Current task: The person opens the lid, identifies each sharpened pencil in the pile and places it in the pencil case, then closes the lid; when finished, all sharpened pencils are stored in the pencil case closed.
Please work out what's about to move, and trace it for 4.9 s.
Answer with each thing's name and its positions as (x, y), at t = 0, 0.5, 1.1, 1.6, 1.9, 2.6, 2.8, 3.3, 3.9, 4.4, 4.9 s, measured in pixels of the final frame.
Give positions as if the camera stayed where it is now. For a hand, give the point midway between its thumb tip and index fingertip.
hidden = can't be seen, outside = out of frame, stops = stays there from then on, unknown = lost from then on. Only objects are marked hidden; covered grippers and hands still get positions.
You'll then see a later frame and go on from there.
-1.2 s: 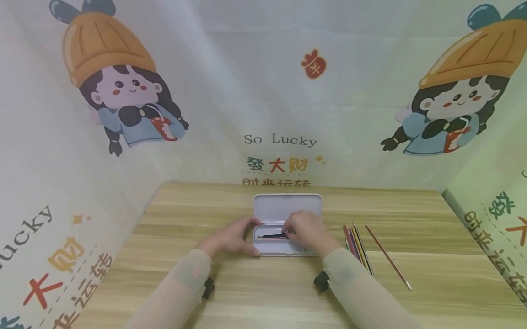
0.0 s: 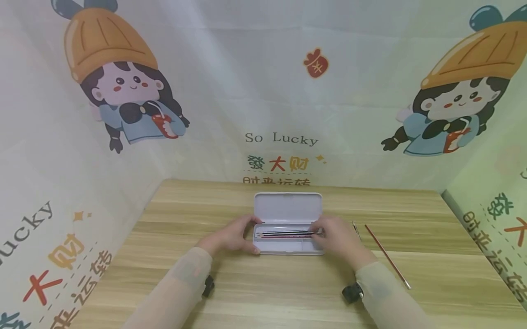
black sharpened pencil: (356, 228) (356, 228) (356, 228) (356, 228) (368, 253) (373, 254) (373, 253) (374, 251) (368, 243) (349, 239) (335, 237)
right hand: (302, 229) (323, 234) (340, 235) (347, 236) (347, 236) (349, 236) (349, 235) (350, 234) (348, 233) (332, 231) (318, 228)

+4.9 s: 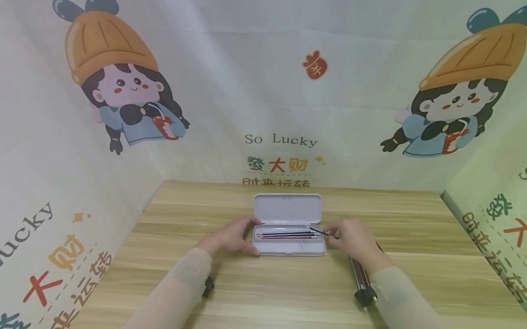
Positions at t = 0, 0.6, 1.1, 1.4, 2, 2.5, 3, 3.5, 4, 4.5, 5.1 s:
black sharpened pencil: (335, 238) (319, 234) (310, 233) (301, 231) (288, 234) stops
yellow pencil: (365, 259) (365, 259) (365, 259) (365, 259) (365, 259) (365, 259) (365, 259) (365, 259) (365, 259) (365, 259) (370, 272)
right hand: (317, 229) (302, 228) (292, 227) (285, 226) (275, 228) (275, 228) (290, 228) (306, 230) (324, 232) (337, 237) (338, 239)

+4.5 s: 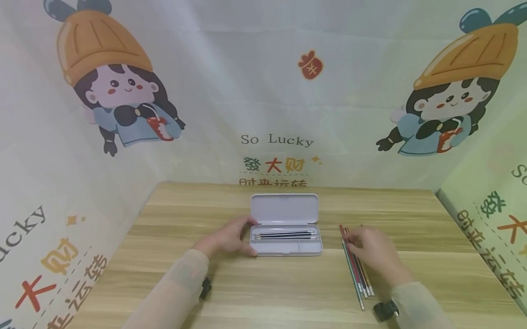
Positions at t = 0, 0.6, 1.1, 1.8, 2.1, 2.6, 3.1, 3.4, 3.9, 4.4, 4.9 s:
blue sharpened pencil: (357, 264) (357, 264) (357, 263) (361, 260) (361, 254) (352, 245) (334, 238) (324, 236) (310, 233) (301, 231) (292, 231)
yellow pencil: (364, 271) (366, 271) (371, 277) hidden hidden hidden hidden (372, 255) stops
red pencil: hidden hidden (365, 277) hidden hidden hidden hidden hidden (365, 255) stops
right hand: (334, 236) (335, 238) (334, 239) (337, 238) (334, 236) (328, 233) (311, 231) (303, 229) (290, 227) (279, 226) (270, 228)

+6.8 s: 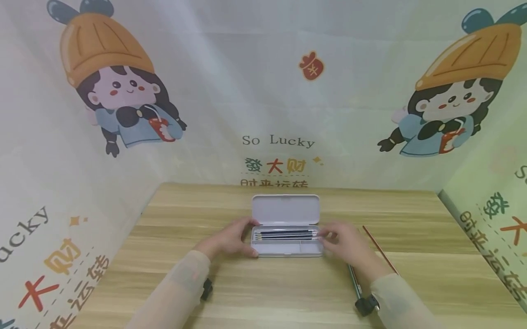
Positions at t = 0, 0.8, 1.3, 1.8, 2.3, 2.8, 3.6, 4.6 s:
green sharpened pencil: (353, 279) (353, 279) (352, 278) (352, 276) (353, 274) (352, 262) (324, 238) (294, 234)
right hand: (310, 233) (329, 245) (327, 246) (327, 244) (326, 243) (323, 236) (299, 230) (268, 228)

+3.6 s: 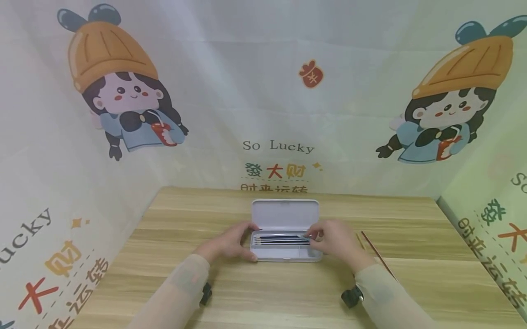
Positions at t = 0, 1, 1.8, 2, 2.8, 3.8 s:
green sharpened pencil: (323, 242) (294, 238) (286, 238) stops
right hand: (299, 234) (268, 232) (263, 233) (268, 232) (301, 203) (308, 210)

